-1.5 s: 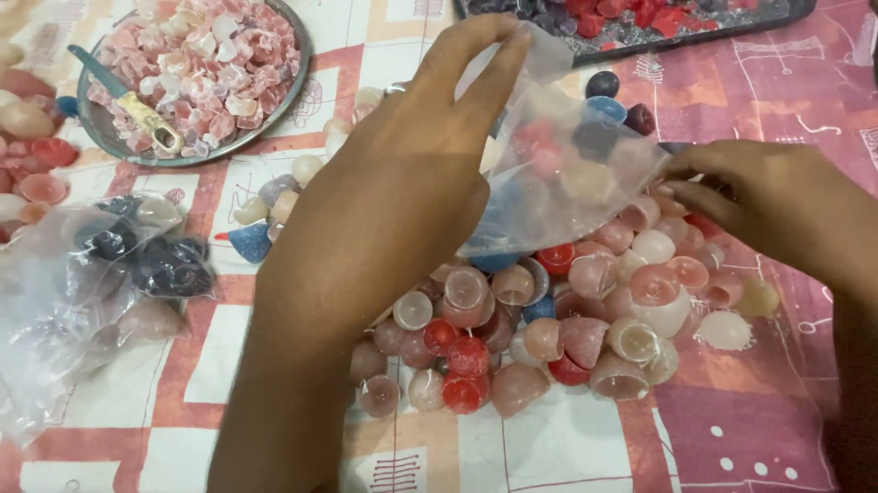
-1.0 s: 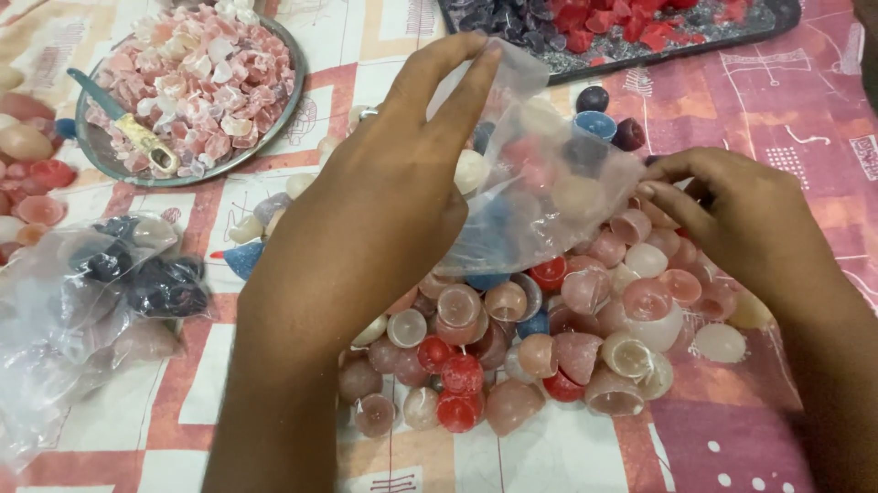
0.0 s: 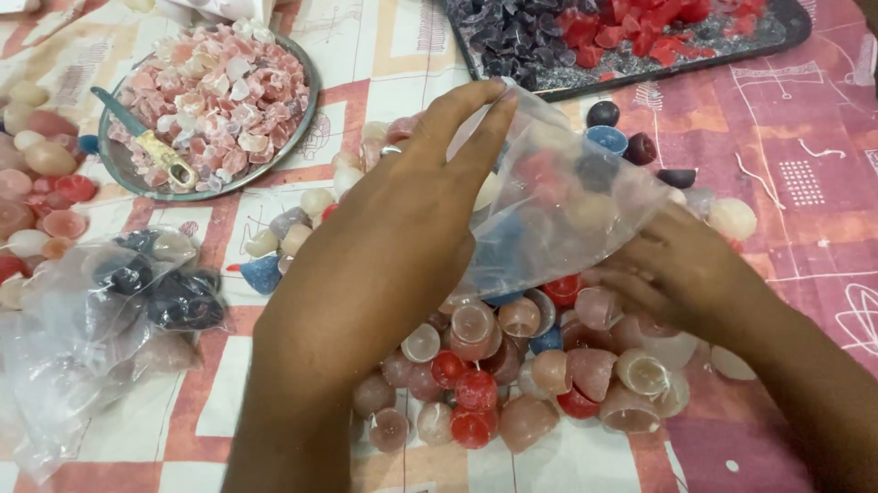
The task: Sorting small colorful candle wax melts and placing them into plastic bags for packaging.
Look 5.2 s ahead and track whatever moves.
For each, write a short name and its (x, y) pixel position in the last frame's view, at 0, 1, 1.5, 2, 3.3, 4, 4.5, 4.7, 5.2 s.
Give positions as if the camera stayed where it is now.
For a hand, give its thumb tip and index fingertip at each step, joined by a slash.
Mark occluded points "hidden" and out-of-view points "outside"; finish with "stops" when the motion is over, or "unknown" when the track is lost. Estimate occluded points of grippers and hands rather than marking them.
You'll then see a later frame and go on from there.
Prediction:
frosted clear plastic bag: (556, 199) (548, 203) (503, 241) (486, 257) (518, 227) (472, 106) (529, 106) (493, 80) (515, 163)
blue cup-shaped wax candle: hidden (772, 161) hidden hidden (502, 251) (440, 206) (536, 210) (514, 165) (499, 139)
left hand: (432, 217)/(499, 101) (416, 229)/(493, 111) (442, 211)/(501, 113) (430, 214)/(487, 114) (437, 297)/(470, 285) (342, 73)/(314, 64) (352, 24)/outside outside (446, 226)/(445, 208)
right hand: (607, 265)/(615, 243) (768, 134)/(704, 136) (492, 217)/(491, 201) (471, 210)/(450, 203) (609, 198)/(545, 190) (584, 43)/(591, 23) (705, 22)/outside outside (602, 172)/(610, 142)

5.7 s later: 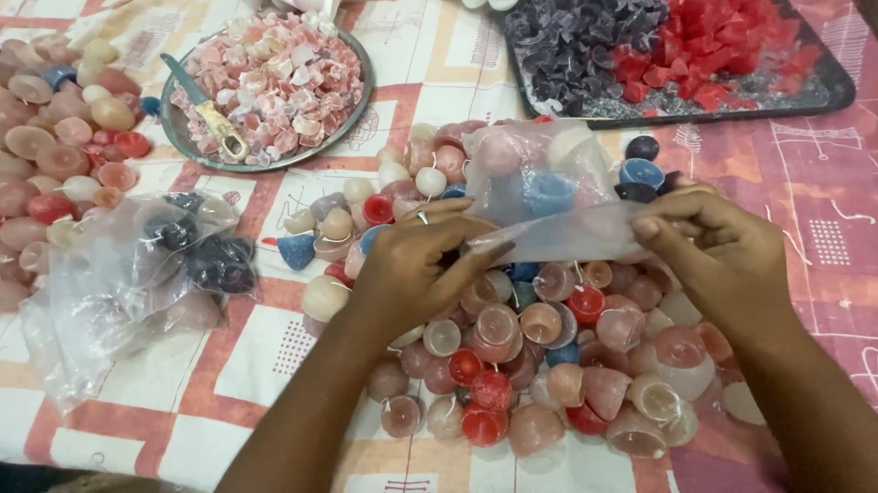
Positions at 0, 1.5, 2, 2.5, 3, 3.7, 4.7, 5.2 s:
frosted clear plastic bag: (546, 194) (535, 204) (531, 210) (534, 210) (535, 203) (528, 203) (533, 202) (364, 113)
blue cup-shaped wax candle: (546, 194) (540, 209) (542, 208) (547, 212) (545, 217) (541, 208) (542, 217) (370, 105)
cream cup-shaped wax candle: (576, 151) (571, 162) (570, 169) (571, 178) (571, 182) (569, 179) (568, 186) (410, 94)
left hand: (497, 248)/(495, 233) (499, 270)/(507, 250) (497, 244)/(494, 239) (507, 256)/(514, 215) (512, 249)/(510, 233) (500, 217)/(515, 201) (507, 239)/(526, 225) (297, 115)/(301, 105)
right hand: (643, 231)/(639, 221) (598, 257)/(595, 242) (598, 244)/(602, 225) (571, 260)/(556, 245) (588, 253)/(583, 232) (572, 252)/(557, 217) (595, 264)/(562, 225) (597, 241)/(593, 204)

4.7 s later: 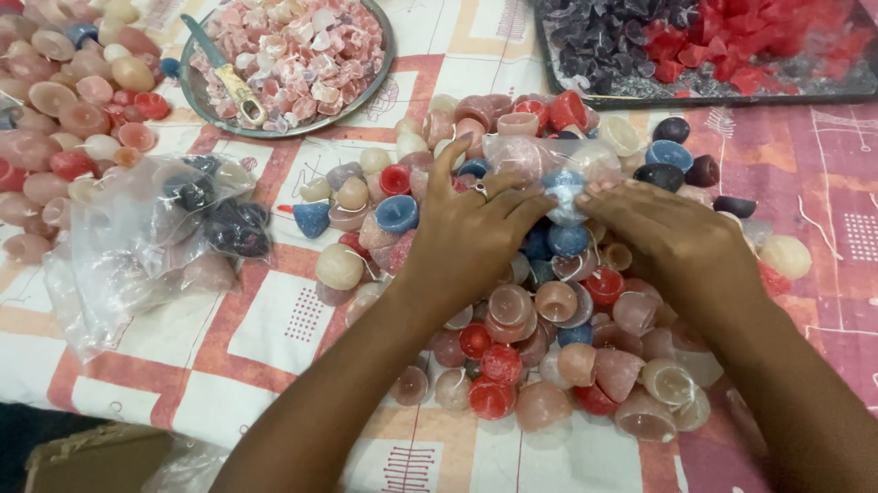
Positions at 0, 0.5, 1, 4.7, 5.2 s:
frosted clear plastic bag: (556, 175) (385, 75) (208, 281) hidden (196, 273)
blue cup-shaped wax candle: (564, 192) (395, 65) (219, 278) hidden hidden
cream cup-shaped wax candle: (593, 160) (429, 60) (252, 288) hidden hidden
left hand: (527, 212)/(547, 198) (319, 73)/(323, 64) (158, 277)/(154, 276) (192, 484)/(190, 474) (236, 456)/(223, 444)
right hand: (615, 244)/(583, 200) (619, 218)/(619, 178) (608, 250)/(609, 219) unknown

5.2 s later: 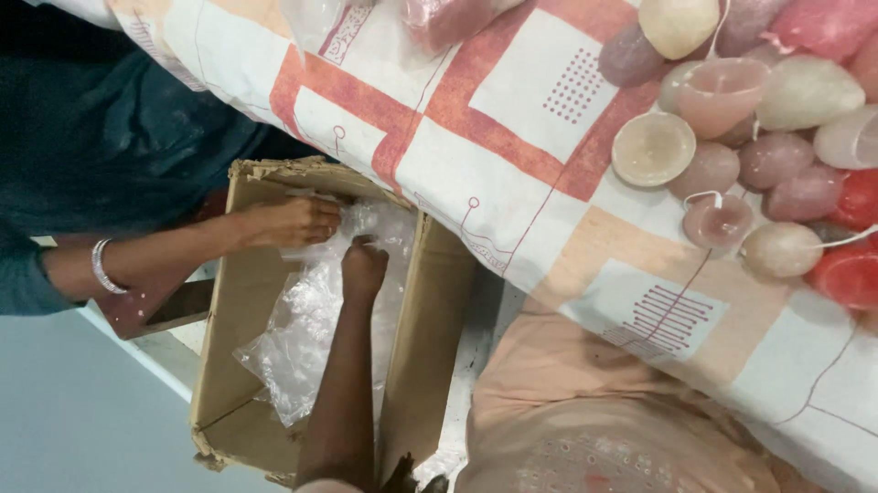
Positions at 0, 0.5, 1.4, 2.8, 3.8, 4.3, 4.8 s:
clear zip bag with red strip: hidden (473, 321) outside outside outside outside outside
left hand: (383, 250)/(372, 236) (383, 293)/(411, 216) unknown

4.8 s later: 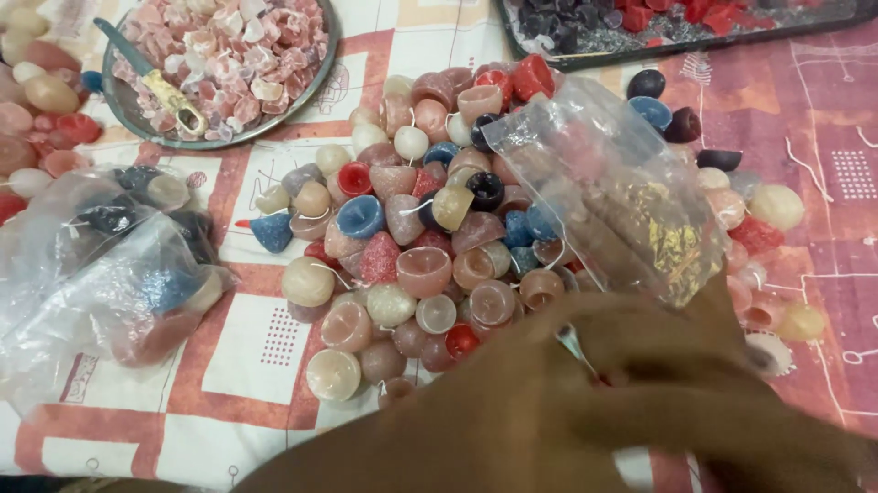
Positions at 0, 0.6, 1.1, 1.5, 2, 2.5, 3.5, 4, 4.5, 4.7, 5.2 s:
clear zip bag with red strip: (610, 192) (645, 174) (644, 165) (622, 189) (554, 92) (512, 80) (609, 140) (611, 131) (606, 125) (609, 126) (616, 117)
small blue wax candle: (545, 220) (545, 220) (545, 220) (545, 220) (545, 220) (545, 220) (619, 183) (562, 151) (559, 151) (561, 149) (562, 144)
left hand: outside (633, 299)/(659, 263) (621, 303)/(653, 271) (609, 270)/(621, 231) (503, 147)/(531, 121) (431, 55)/(480, 23) (577, 198)/(627, 127) (527, 165)/(598, 82) (529, 153)/(585, 75) (529, 155)/(587, 76) (539, 142)/(587, 69)
right hand: (581, 287)/(573, 231) (600, 280)/(598, 213) (595, 298)/(594, 258) (605, 301)/(606, 269) (659, 306)/(664, 314) (644, 187)/(634, 169) (600, 203)/(641, 158) (738, 163)/(758, 146) (567, 250)/(546, 213) (592, 263)/(588, 228) (620, 228)/(618, 203)

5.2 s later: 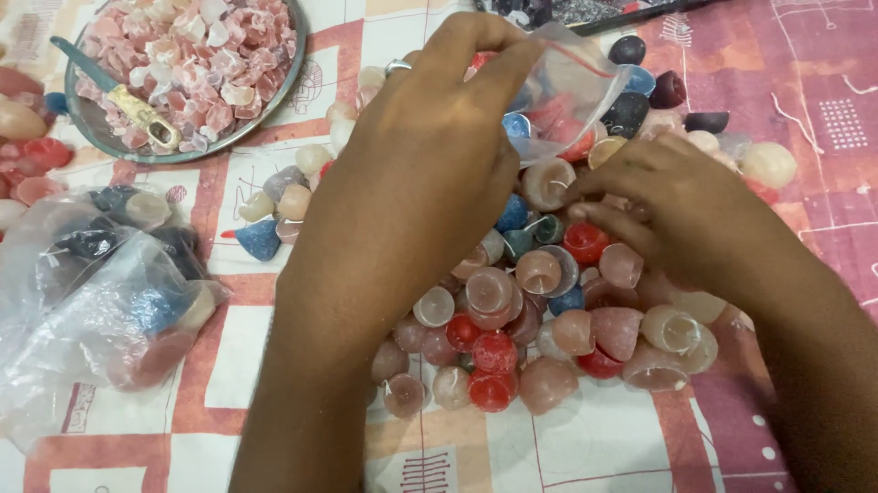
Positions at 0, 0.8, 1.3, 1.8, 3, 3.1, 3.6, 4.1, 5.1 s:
clear zip bag with red strip: (565, 96) (570, 102) (572, 108) (572, 117) (557, 127) (564, 125) (546, 102) (549, 121) (553, 135)
small blue wax candle: (510, 212) hidden hidden (523, 217) (524, 162) (524, 153) hidden hidden hidden
left hand: (490, 129)/(528, 47) (494, 149)/(531, 60) (497, 152)/(533, 63) (493, 156)/(537, 73) (516, 167)/(564, 78) (501, 158)/(554, 58) (477, 137)/(513, 28) (479, 130)/(526, 9) (468, 158)/(532, 58)
right hand: (589, 208)/(586, 182) (566, 234)/(513, 209) (561, 234)/(518, 208) (543, 238)/(523, 198) (570, 166)/(554, 159) (595, 164)/(590, 159) (571, 297)/(549, 235) (569, 281)/(561, 251) (578, 304)/(593, 267)

